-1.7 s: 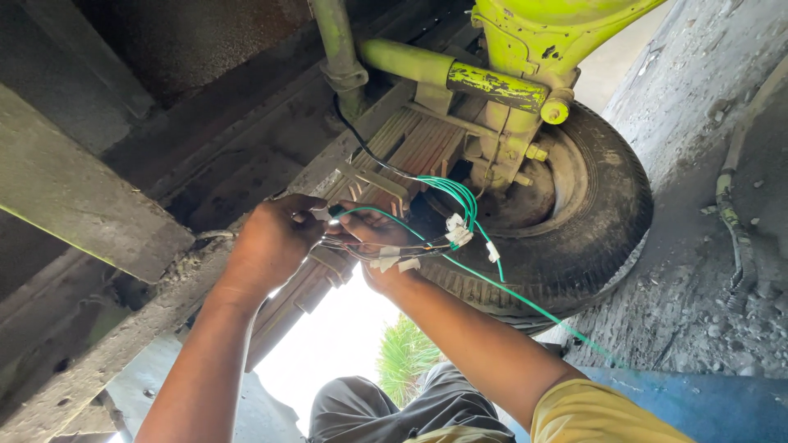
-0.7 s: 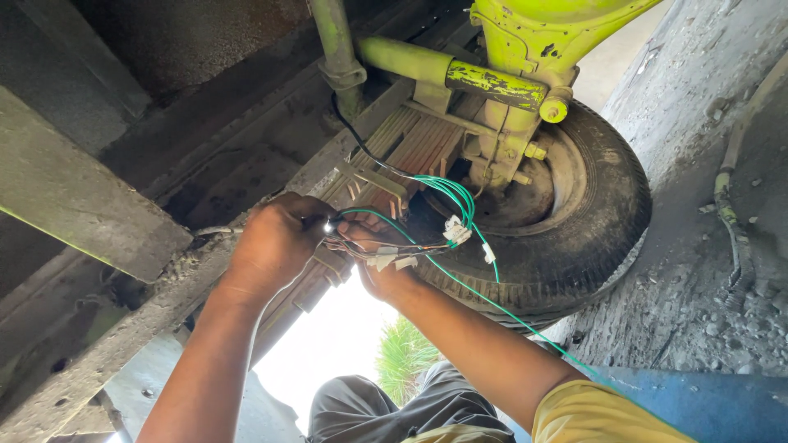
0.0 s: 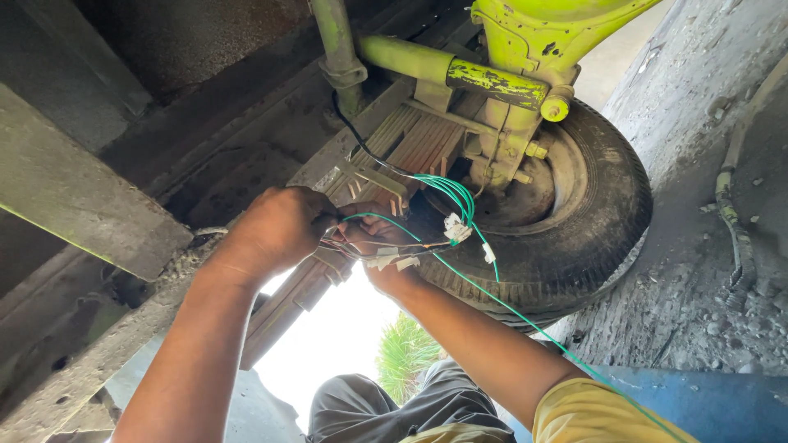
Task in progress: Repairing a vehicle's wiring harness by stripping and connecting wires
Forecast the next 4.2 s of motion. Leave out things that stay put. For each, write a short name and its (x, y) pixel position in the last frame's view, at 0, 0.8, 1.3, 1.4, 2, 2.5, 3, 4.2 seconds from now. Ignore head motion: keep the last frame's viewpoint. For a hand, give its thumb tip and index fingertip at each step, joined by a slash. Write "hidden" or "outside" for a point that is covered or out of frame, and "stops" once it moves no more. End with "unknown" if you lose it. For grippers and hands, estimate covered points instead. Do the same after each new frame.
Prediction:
long green wire: (499, 302) (516, 303) (505, 318) (511, 321) (548, 322) (518, 344) (549, 313) (547, 293)
left hand: (324, 226)/(329, 220) (325, 241)/(324, 221) (324, 237)/(330, 229) (332, 248)/(331, 232) (324, 218)/(325, 222) (326, 221)/(328, 214) (327, 225)/(326, 221) (320, 224)/(317, 219)
right hand: (338, 227)/(345, 214) (336, 246)/(357, 245) (337, 228)/(343, 217) (341, 226)/(346, 221) (345, 223)/(345, 221) (344, 217)/(347, 218) (337, 219)/(342, 222) (339, 210)/(347, 220)

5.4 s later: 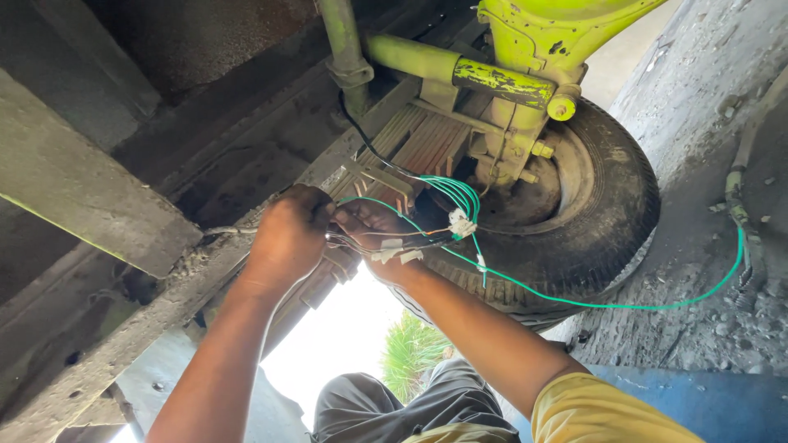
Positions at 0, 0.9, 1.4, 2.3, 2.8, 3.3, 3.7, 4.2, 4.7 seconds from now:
wiring harness with white connectors: (415, 244) (413, 256) (419, 252) (418, 250) (422, 255) (419, 260) (418, 260) (412, 270) (417, 258)
long green wire: (560, 300) (546, 324) (545, 295) (554, 331) (529, 340) (557, 288) (512, 308) (535, 326) (541, 331)
left hand: (329, 210)/(330, 211) (327, 218)/(327, 219) (334, 242)/(330, 228) (331, 222)/(331, 213) (331, 230)/(336, 229) (335, 239)/(331, 229) (328, 245)/(325, 232) (327, 236)/(322, 225) (329, 239)/(329, 231)
right hand: (334, 209)/(334, 218) (327, 238)/(336, 228) (348, 218)/(354, 229) (348, 216)/(352, 223) (344, 219)/(353, 222) (342, 227)/(352, 227) (344, 246)/(355, 230) (335, 248)/(337, 235) (348, 217)/(356, 233)

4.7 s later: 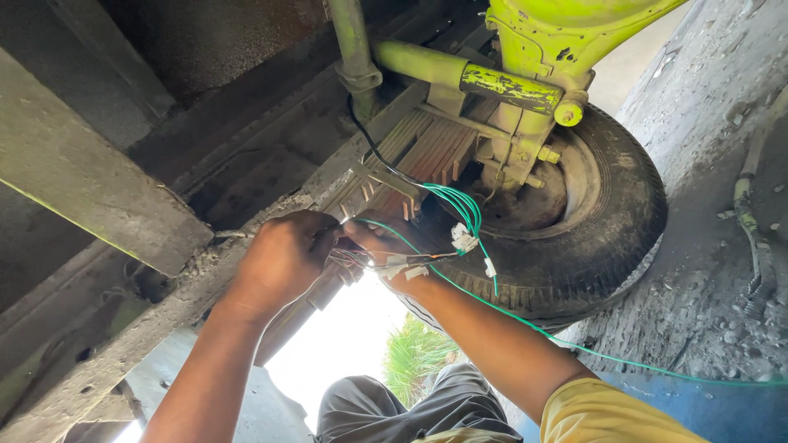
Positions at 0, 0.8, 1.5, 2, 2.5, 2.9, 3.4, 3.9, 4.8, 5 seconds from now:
wiring harness with white connectors: (419, 258) (420, 256) (414, 247) (407, 279) (411, 266) (414, 263) (415, 263) (415, 264) (416, 266) (408, 278)
long green wire: (542, 331) (531, 353) (562, 306) (537, 342) (550, 315) (538, 325) (548, 328) (543, 353) (542, 335) (541, 356)
left hand: (331, 238)/(332, 231) (327, 238)/(332, 234) (321, 222)/(321, 224) (320, 224)/(317, 228) (322, 235)/(322, 238) (327, 238)/(323, 235) (315, 225)/(314, 234) (319, 231)/(316, 226) (321, 238)/(319, 236) (319, 233)/(318, 235)
right hand: (350, 217)/(358, 233) (346, 223)/(348, 226) (335, 222)/(351, 232) (330, 255)/(332, 233) (332, 239)/(342, 243) (331, 223)/(338, 241) (337, 226)/(338, 239) (337, 228)/(338, 230) (332, 236)/(344, 236) (326, 254)/(332, 241)

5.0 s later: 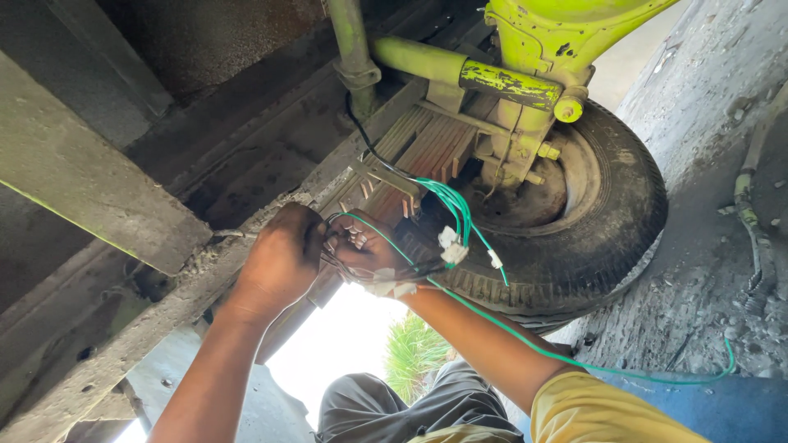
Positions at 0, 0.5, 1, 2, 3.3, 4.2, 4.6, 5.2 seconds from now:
wiring harness with white connectors: (409, 273) (419, 262) (419, 259) (422, 253) (419, 255) (412, 272) (416, 252) (417, 257)
long green wire: (542, 351) (546, 307) (541, 319) (543, 301) (548, 324) (498, 315) (511, 247) (509, 267)
left hand: (320, 228)/(318, 230) (331, 244)/(332, 242) (322, 223)/(322, 222) (327, 223)/(330, 224) (338, 229)/(333, 227) (333, 223)/(331, 218) (332, 216)/(334, 216) (330, 222)/(332, 225)
right hand: (327, 249)/(333, 236) (338, 226)/(349, 238) (342, 212)/(345, 224) (330, 224)/(348, 219) (345, 239)/(343, 220) (342, 245)/(346, 232) (356, 257)/(366, 233) (357, 216)/(365, 216)

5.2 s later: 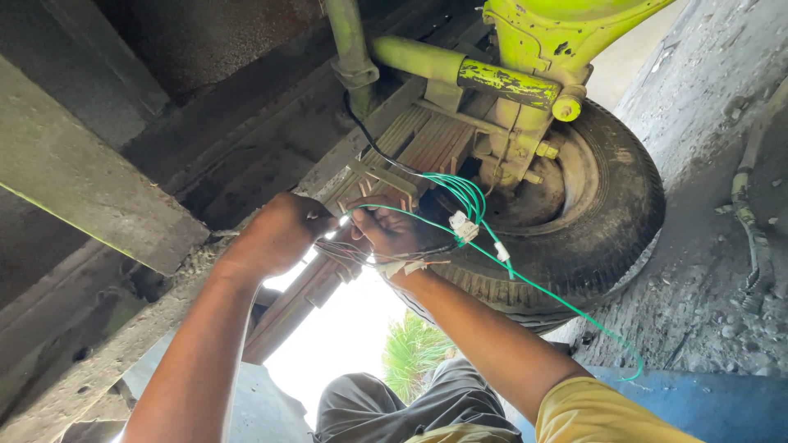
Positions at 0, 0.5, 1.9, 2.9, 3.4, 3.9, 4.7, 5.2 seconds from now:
wiring harness with white connectors: (416, 257) (420, 258) (417, 265) (413, 266) (403, 262) (401, 211) (409, 230) (421, 221)
long green wire: (507, 267) (504, 270) (499, 277) (522, 278) (500, 273) (513, 292) (525, 294) (498, 234)
left hand: (329, 223)/(331, 225) (332, 230)/(334, 229) (324, 237)/(323, 235) (368, 272)/(349, 226) (356, 282)/(348, 216) (353, 233)/(344, 224) (411, 260)/(405, 248) (410, 244)/(402, 241)
right hand: (356, 217)/(364, 217) (358, 213)/(359, 212) (358, 211)/(368, 215) (352, 326)/(361, 318) (378, 398)/(369, 406) (424, 396)/(426, 406) (358, 345)/(363, 354) (491, 209)/(487, 201)

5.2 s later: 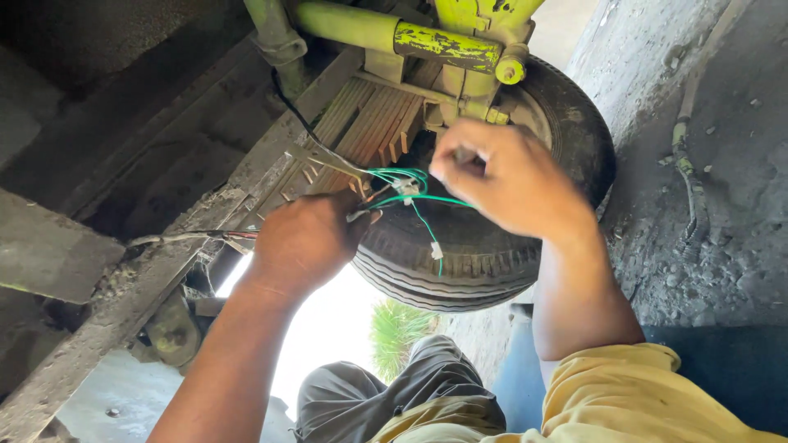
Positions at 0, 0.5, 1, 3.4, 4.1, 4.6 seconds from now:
wiring harness with white connectors: (376, 197) (359, 163) (372, 196) (368, 240) stops
long green wire: (456, 202) (476, 185) (541, 216) (526, 209) stops
left hand: (364, 223)/(357, 220) (344, 187)/(331, 190) (369, 230)/(357, 213) unknown
right hand: (440, 177)/(436, 168) (430, 212)/(448, 212) (426, 166)/(423, 179) (504, 100)/(502, 73) unknown

